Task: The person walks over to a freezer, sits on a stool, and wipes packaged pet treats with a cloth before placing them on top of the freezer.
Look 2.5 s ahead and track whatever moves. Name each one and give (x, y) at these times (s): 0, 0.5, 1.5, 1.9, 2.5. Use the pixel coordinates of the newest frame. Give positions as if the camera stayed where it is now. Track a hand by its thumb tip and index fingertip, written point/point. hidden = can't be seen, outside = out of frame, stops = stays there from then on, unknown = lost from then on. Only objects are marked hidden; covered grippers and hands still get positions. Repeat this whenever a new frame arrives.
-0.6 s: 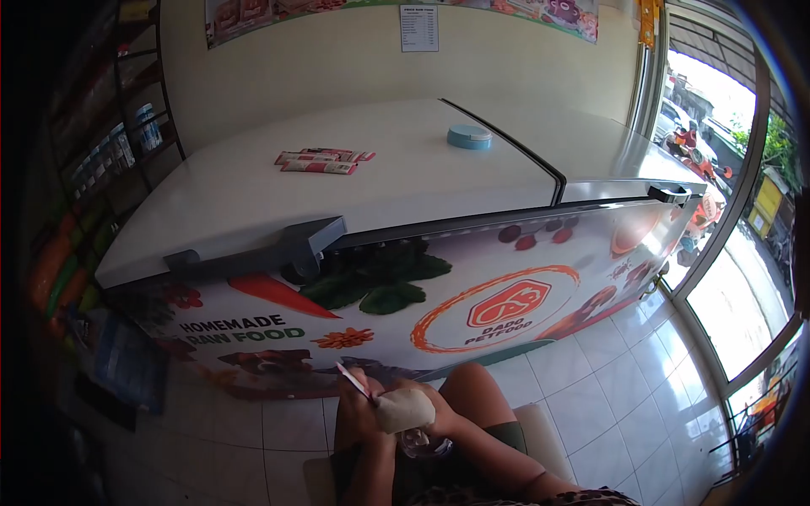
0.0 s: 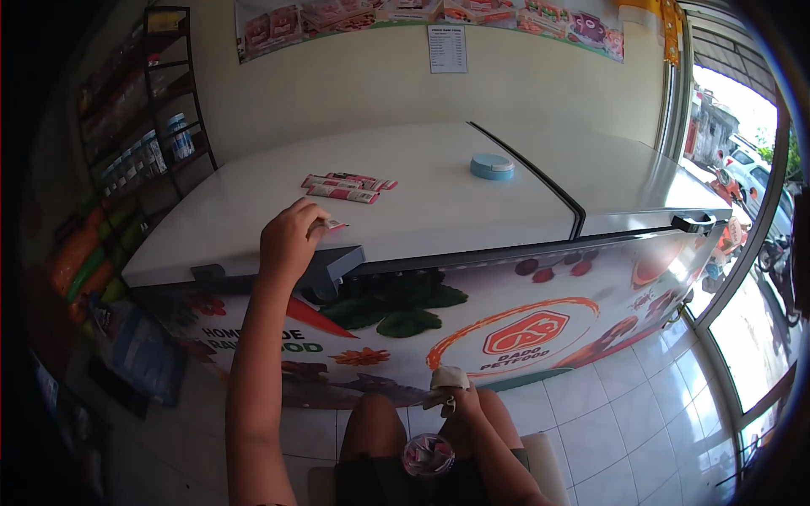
pink and white treat sachet: (328, 225) (334, 202) stops
pink and white treat sachet: hidden hidden hidden (429, 453) (378, 434)
beige wiping cloth: (447, 383) (439, 384) (415, 408) (449, 385) (440, 422)
left hand: (321, 222)/(319, 212) (355, 264)/(365, 256) (434, 468)/(435, 467) (419, 435)/(416, 431) (356, 388)/(358, 396)
right hand: (446, 386)/(445, 375) (439, 386)/(437, 377) (416, 414)/(418, 399) (436, 409)/(430, 397) (396, 457)/(401, 427)

